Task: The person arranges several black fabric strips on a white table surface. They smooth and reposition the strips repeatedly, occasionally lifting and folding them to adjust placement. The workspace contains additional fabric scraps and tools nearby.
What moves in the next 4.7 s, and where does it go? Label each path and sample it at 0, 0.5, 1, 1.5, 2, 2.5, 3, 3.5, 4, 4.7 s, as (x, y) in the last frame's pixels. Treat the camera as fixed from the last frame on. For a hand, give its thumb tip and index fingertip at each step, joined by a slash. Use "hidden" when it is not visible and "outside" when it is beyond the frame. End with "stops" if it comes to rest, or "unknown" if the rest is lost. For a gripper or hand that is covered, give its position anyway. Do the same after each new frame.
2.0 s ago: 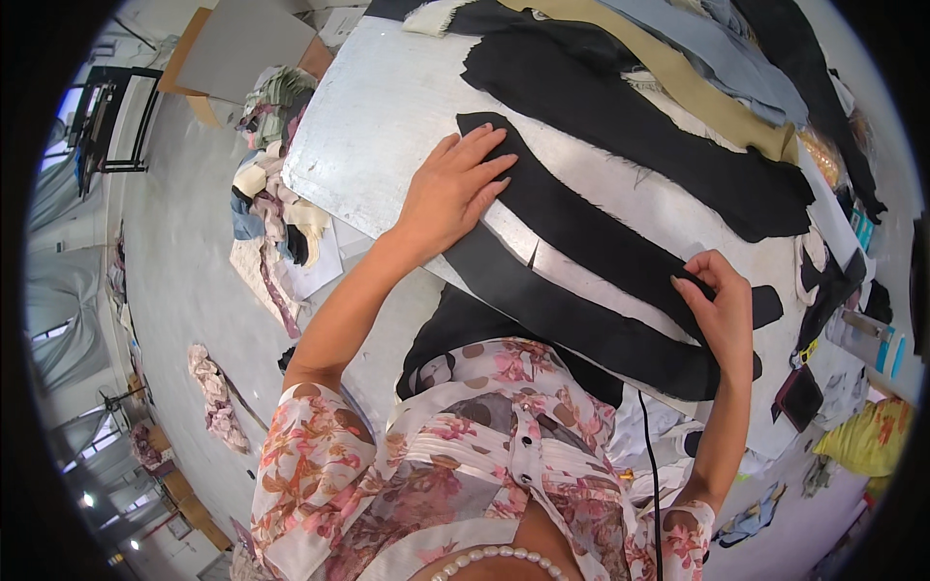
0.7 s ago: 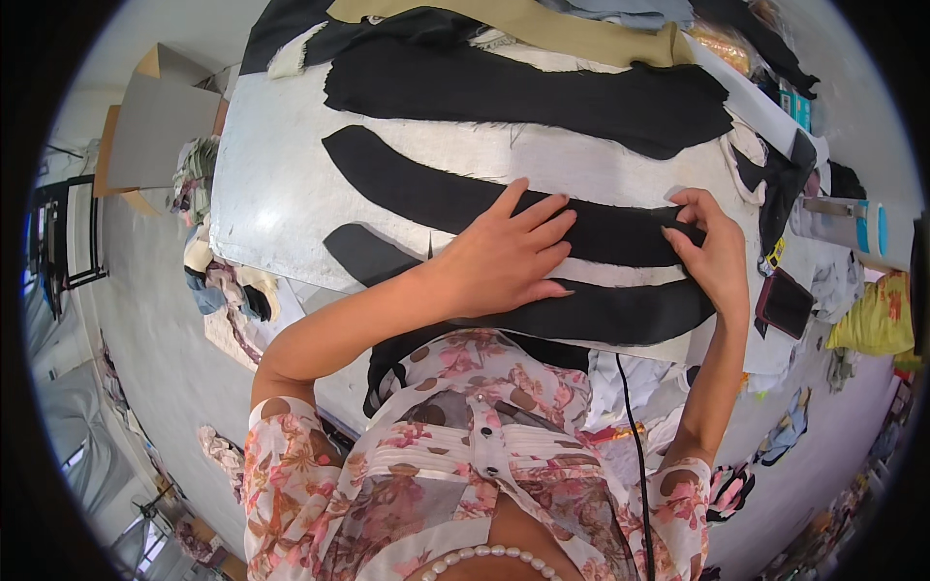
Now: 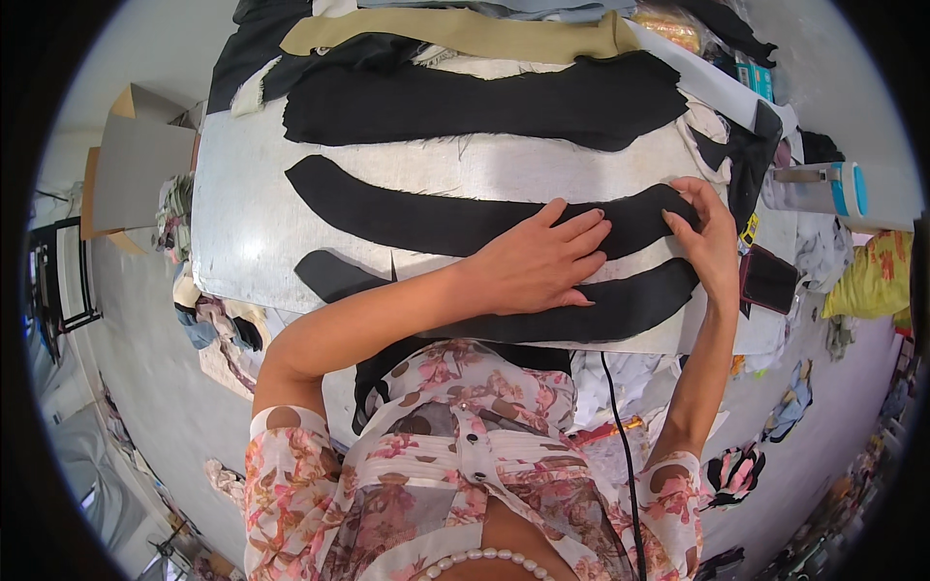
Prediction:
sheer black interfacing strip: (523, 327) (523, 327) (523, 327) (414, 284) (450, 267) (489, 238) (446, 277) (588, 259) (615, 302) (536, 277)
sheer black interfacing strip: hidden hidden hidden hidden (384, 249) (464, 269) (394, 284) (432, 297) (456, 298) (477, 302)
left hand: (586, 304)/(593, 256) (586, 303)/(594, 256) (533, 254)/(550, 220) (301, 261)/(305, 249) (362, 272)/(329, 227) (347, 267)/(319, 235) (367, 282)/(369, 285) (345, 285)/(338, 289) (339, 283)/(331, 284) (484, 323)/(479, 310)
right hand: (667, 217)/(673, 186) (679, 199)/(695, 179) (671, 190)/(670, 186) (381, 282)/(380, 272) (417, 230)/(415, 231) (468, 215)/(450, 207) (418, 253)/(416, 250) (587, 228)/(556, 217) (636, 254)/(624, 243) (543, 301)/(538, 284)

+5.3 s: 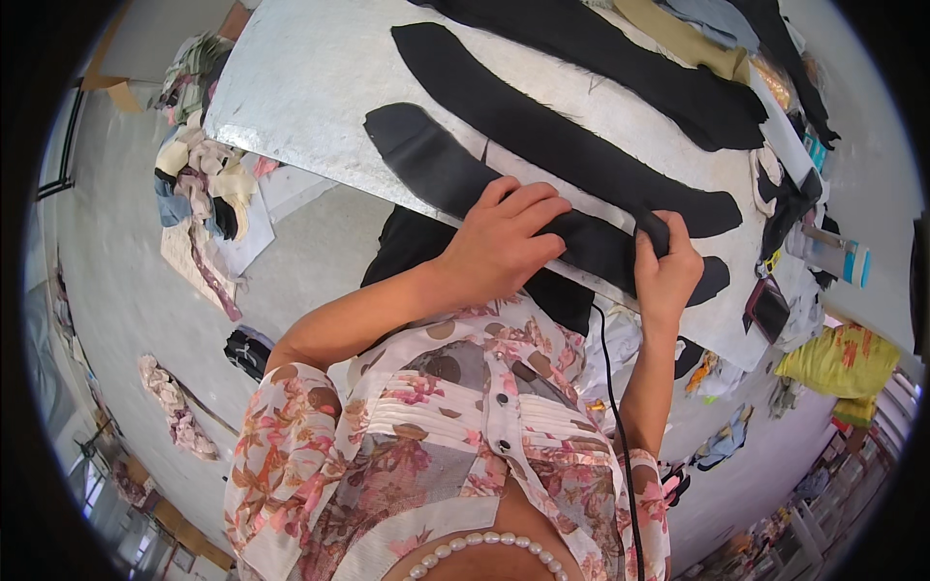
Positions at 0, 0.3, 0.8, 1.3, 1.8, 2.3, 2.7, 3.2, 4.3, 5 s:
sheer black interfacing strip: (648, 232) (703, 278) (749, 308) (809, 299) (647, 222) (572, 167) (531, 145) (528, 138) (561, 159) (576, 167)
left hand: (544, 254)/(548, 246) (541, 253)/(543, 242) (534, 249)/(537, 239) (553, 235)/(564, 221) (648, 181)/(659, 192) (520, 71)/(514, 78) (422, 51)/(417, 57) (422, 45)/(401, 48) (513, 200)/(527, 134) (535, 210)/(554, 158)
right hand: (643, 230)/(654, 219) (728, 268)/(740, 261) (797, 327)/(803, 332) (789, 292)/(813, 275) (639, 237)/(687, 142) (629, 245)/(626, 179) (584, 194)/(588, 145) (573, 173)/(586, 123) (611, 195)/(620, 147) (619, 170)/(639, 126)

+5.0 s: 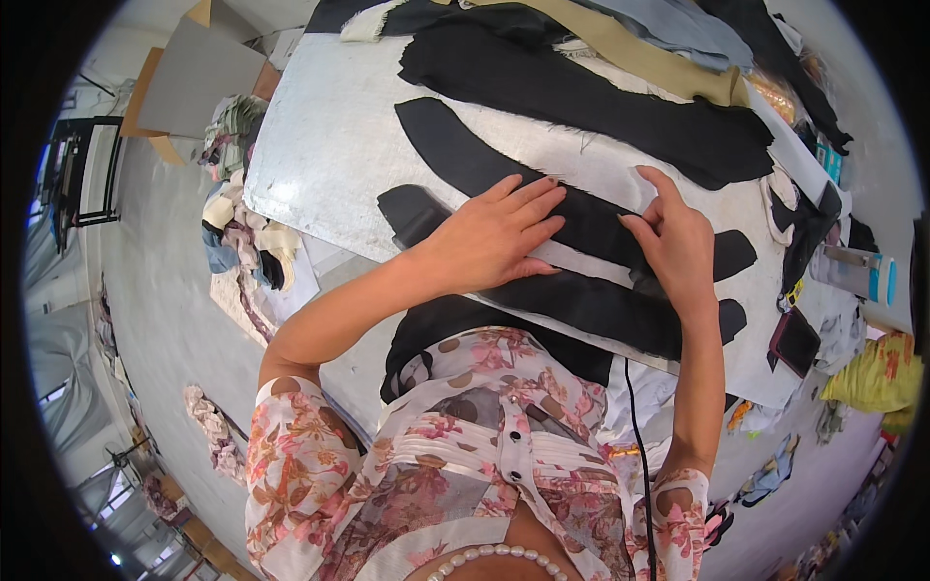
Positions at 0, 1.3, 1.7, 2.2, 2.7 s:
sheer black interfacing strip: (581, 225) (607, 238) (605, 237) (629, 250) (616, 244)
left hand: (543, 271)/(558, 220) (562, 283)/(589, 235) (562, 283)/(590, 236) (592, 294)/(619, 251) (585, 261)/(595, 247)
right hand: (626, 222)/(640, 175) (677, 307)/(682, 276) (729, 283)/(735, 277) (727, 271)/(735, 269) (729, 271)/(733, 264)

